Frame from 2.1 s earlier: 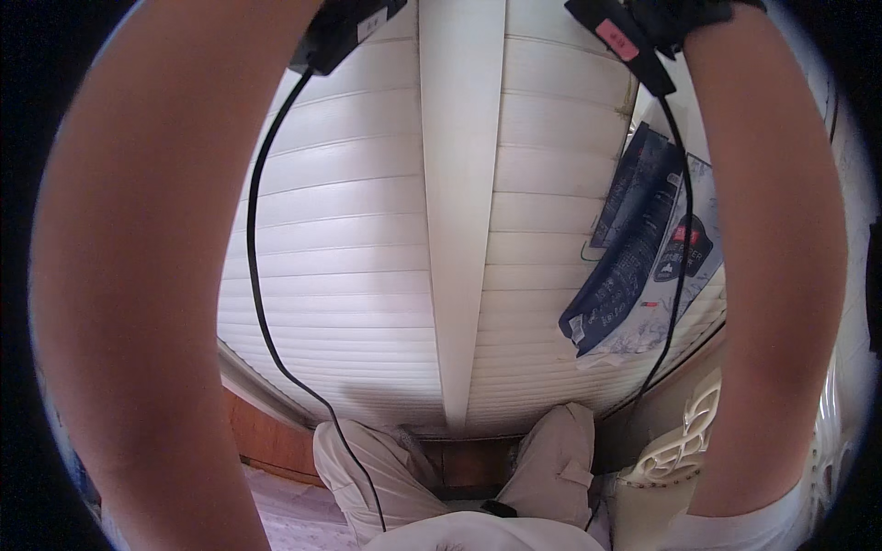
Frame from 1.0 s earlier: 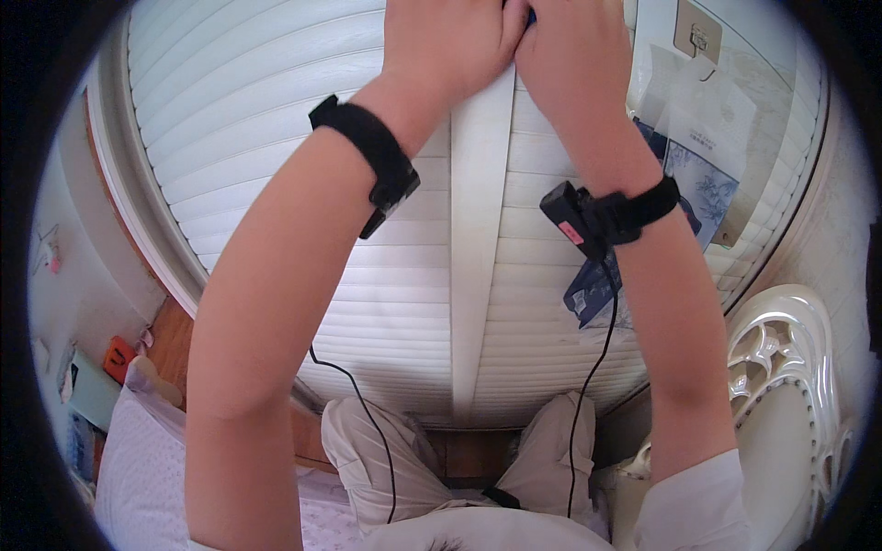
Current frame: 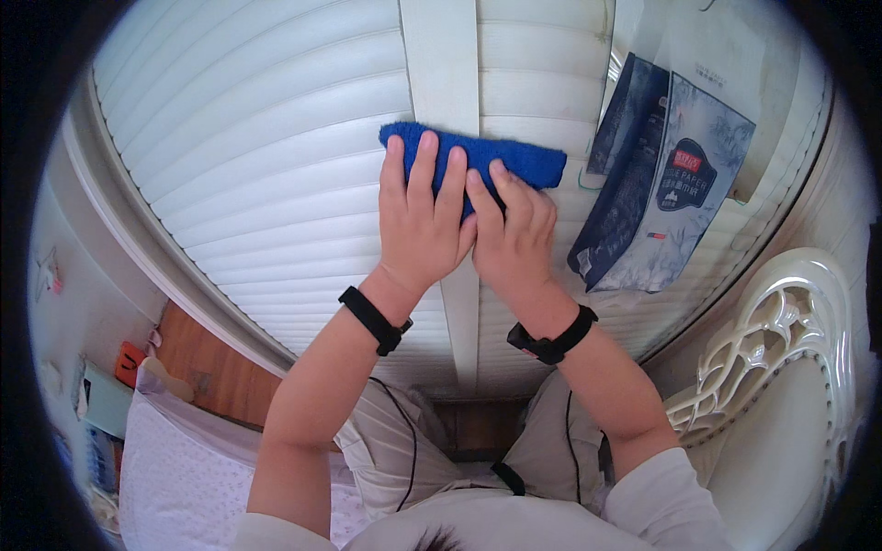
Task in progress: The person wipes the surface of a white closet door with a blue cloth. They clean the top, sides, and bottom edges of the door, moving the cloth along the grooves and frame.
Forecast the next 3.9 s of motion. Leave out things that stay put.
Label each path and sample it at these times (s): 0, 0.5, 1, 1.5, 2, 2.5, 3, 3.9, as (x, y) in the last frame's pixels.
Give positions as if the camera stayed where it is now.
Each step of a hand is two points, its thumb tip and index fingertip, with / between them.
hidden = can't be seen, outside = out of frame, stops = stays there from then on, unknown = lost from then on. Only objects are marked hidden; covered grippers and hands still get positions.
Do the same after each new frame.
blue cloth: (473, 163) (477, 262) (475, 324) (481, 340) (483, 323) (481, 236) (475, 147) (480, 300)
left hand: (479, 204)/(456, 154) (474, 294)/(470, 267) (470, 348)/(470, 333) (463, 358)/(464, 331) (465, 345)/(435, 309) (449, 277)/(418, 213) (453, 196)/(412, 113) (464, 322)/(438, 273)
right hand: (478, 212)/(469, 174) (476, 296)/(469, 276) (475, 357)/(473, 335) (476, 371)/(479, 355) (482, 330)/(480, 333) (479, 248)/(472, 270) (470, 155)/(468, 189) (476, 306)/(477, 306)

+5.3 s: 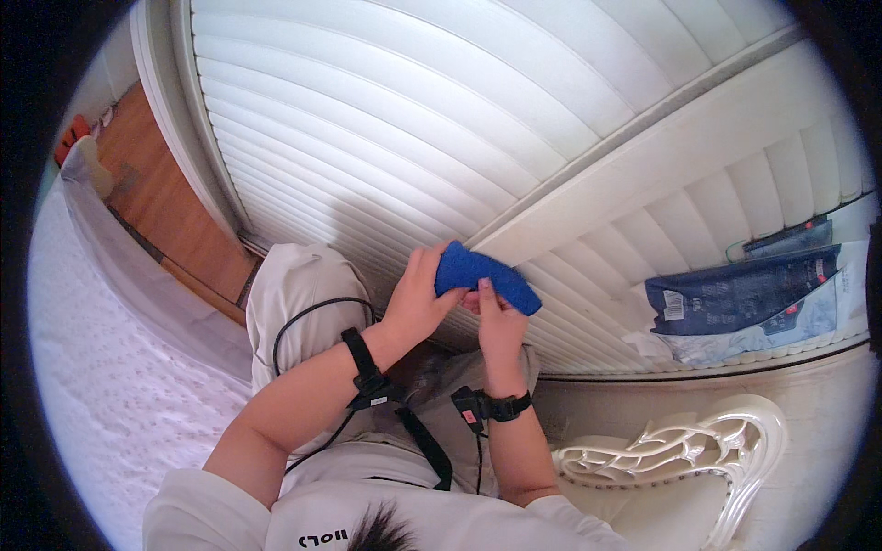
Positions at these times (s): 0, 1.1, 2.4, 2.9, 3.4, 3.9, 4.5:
blue cloth: (482, 274) (533, 247) (392, 312) (393, 331) (414, 310) (469, 252) (472, 256)
left hand: (456, 290)/(447, 240) (429, 282)/(432, 276) (399, 361)/(399, 353) (394, 373)/(392, 367) (422, 360)/(426, 360) (384, 347)/(384, 347) (388, 354)/(392, 349)
right hand: (484, 277)/(475, 283) (504, 251)/(528, 253) (389, 317)/(385, 314) (387, 348)/(383, 344) (417, 335)/(411, 327) (487, 278)/(459, 263) (494, 280)/(463, 261)

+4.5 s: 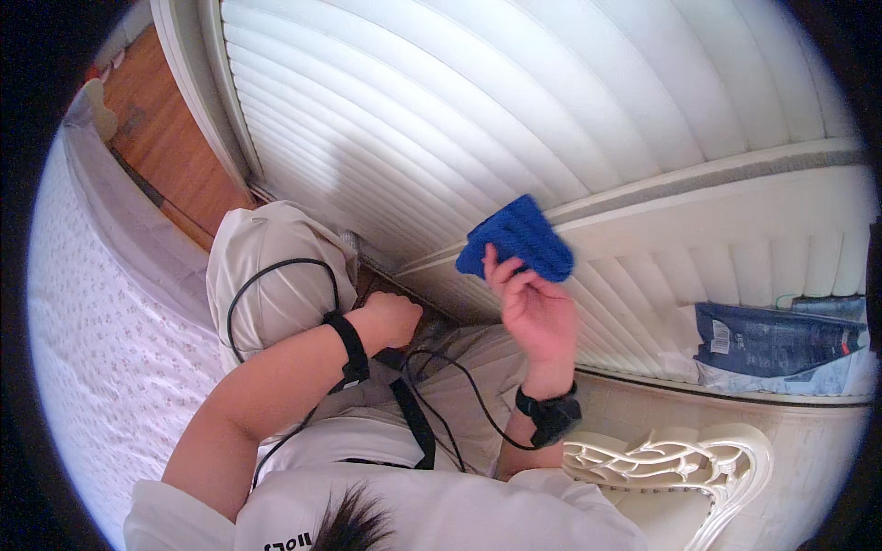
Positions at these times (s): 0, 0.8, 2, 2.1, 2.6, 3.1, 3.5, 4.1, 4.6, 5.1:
blue cloth: (517, 237) (409, 284) (538, 245) (543, 245) (520, 244) (468, 263) (419, 282) (389, 298) (450, 281) (467, 291)
left hand: (401, 325)/(404, 318) (410, 346)/(409, 339) (406, 330)/(399, 321) (410, 328)/(404, 320) (417, 328)/(412, 320) (416, 332)/(412, 324) (412, 335)/(405, 326) (394, 348)/(387, 336) (411, 317)/(408, 298) (445, 310)/(453, 253)
right hand: (538, 268)/(505, 240) (411, 291)/(405, 287) (562, 272)/(534, 248) (572, 272)/(542, 247) (539, 269)/(526, 245) (491, 278)/(477, 258) (429, 286)/(426, 277) (393, 289)/(381, 280) (471, 282)/(445, 266) (470, 299)/(462, 279)

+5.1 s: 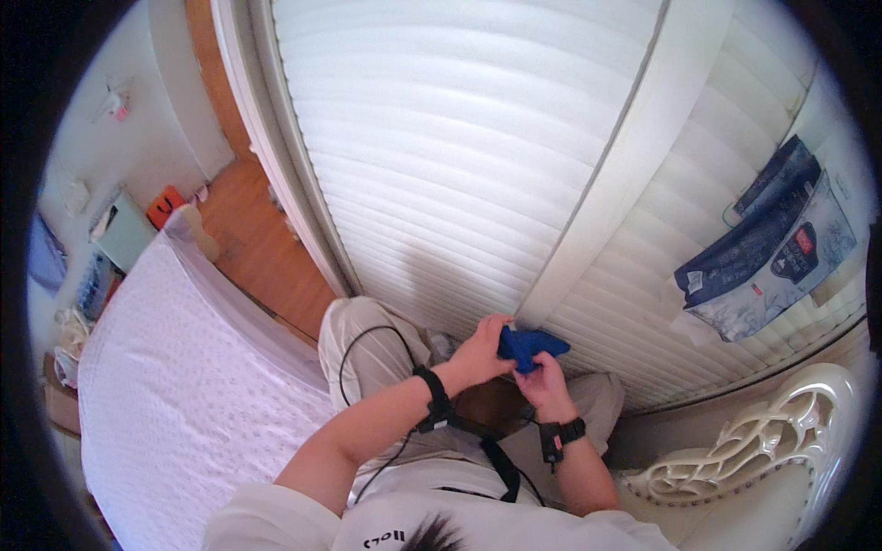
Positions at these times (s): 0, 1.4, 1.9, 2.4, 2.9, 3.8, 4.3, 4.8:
blue cloth: (529, 346) outside hidden hidden hidden (259, 27) (272, 75) (280, 107)
left hand: (512, 361)/(509, 317) outside unknown
right hand: (534, 353)/(527, 341) (554, 242)/(574, 206) (551, 247)/(554, 217) (547, 258)/(548, 229) (569, 265)/(567, 238) (581, 265)/(572, 243) (592, 263)/(579, 239) (576, 263)/(568, 241)

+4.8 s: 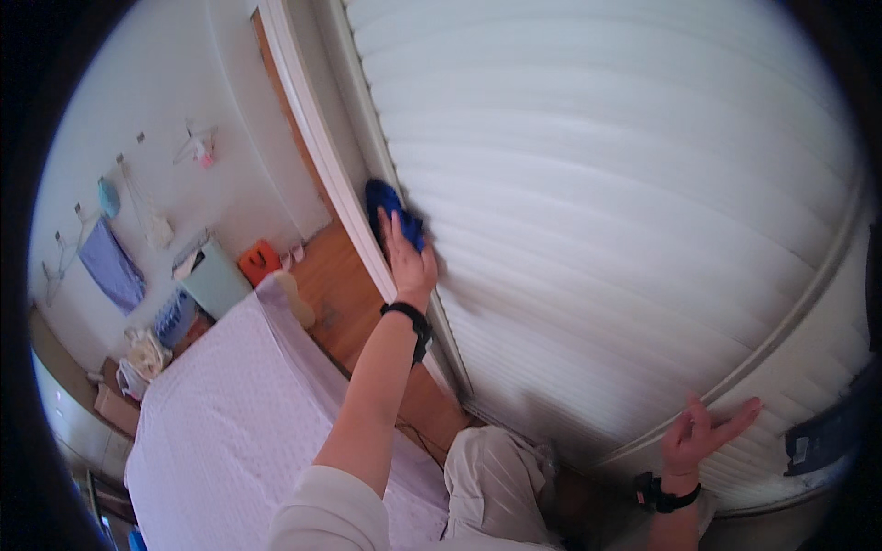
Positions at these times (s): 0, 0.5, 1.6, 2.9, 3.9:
blue cloth: (394, 215) (365, 160) outside (365, 133) (429, 310)
left hand: (421, 237)/(392, 208) (396, 173)/(358, 146) outside (392, 160)/(365, 125) (456, 324)/(425, 307)
right hand: (699, 414)/(696, 395) (682, 408)/(678, 388) (676, 419)/(673, 400) (687, 417)/(681, 399) (707, 418)/(697, 401)

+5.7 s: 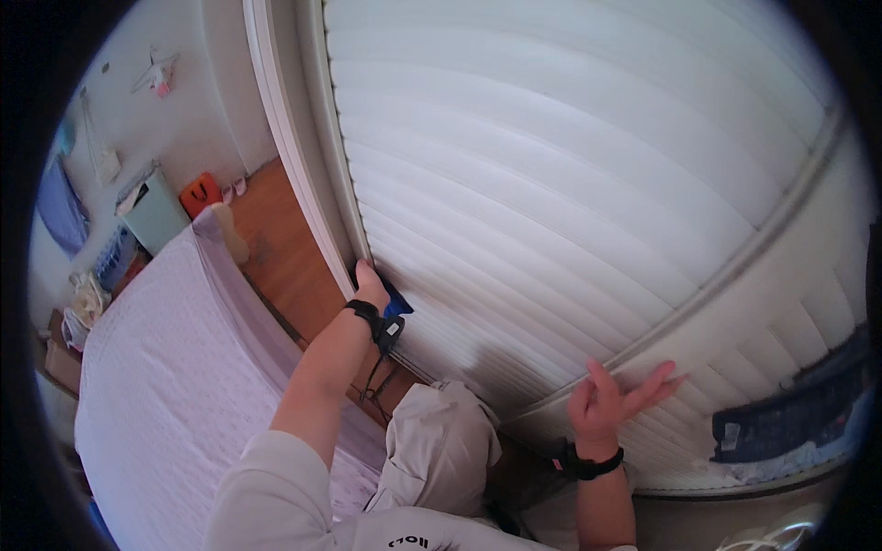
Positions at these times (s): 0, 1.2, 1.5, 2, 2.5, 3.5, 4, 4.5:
blue cloth: (393, 299) (334, 121) (339, 119) (319, 178) (338, 243) (370, 317) (375, 310) (382, 276)
left hand: (367, 255)/(377, 257) (328, 17)/(337, 29) (346, 31)/(329, 42) (354, 168)/(322, 153) (372, 242)/(339, 229) (361, 291)/(356, 290) (359, 276)/(368, 275) (377, 235)/(361, 229)
right hand: (605, 379)/(594, 363) (575, 357)/(571, 339) (578, 366)/(574, 347) (578, 368)/(571, 347) (586, 370)/(575, 349) (575, 369)/(562, 349) (559, 365)/(553, 345) (569, 364)/(571, 349)

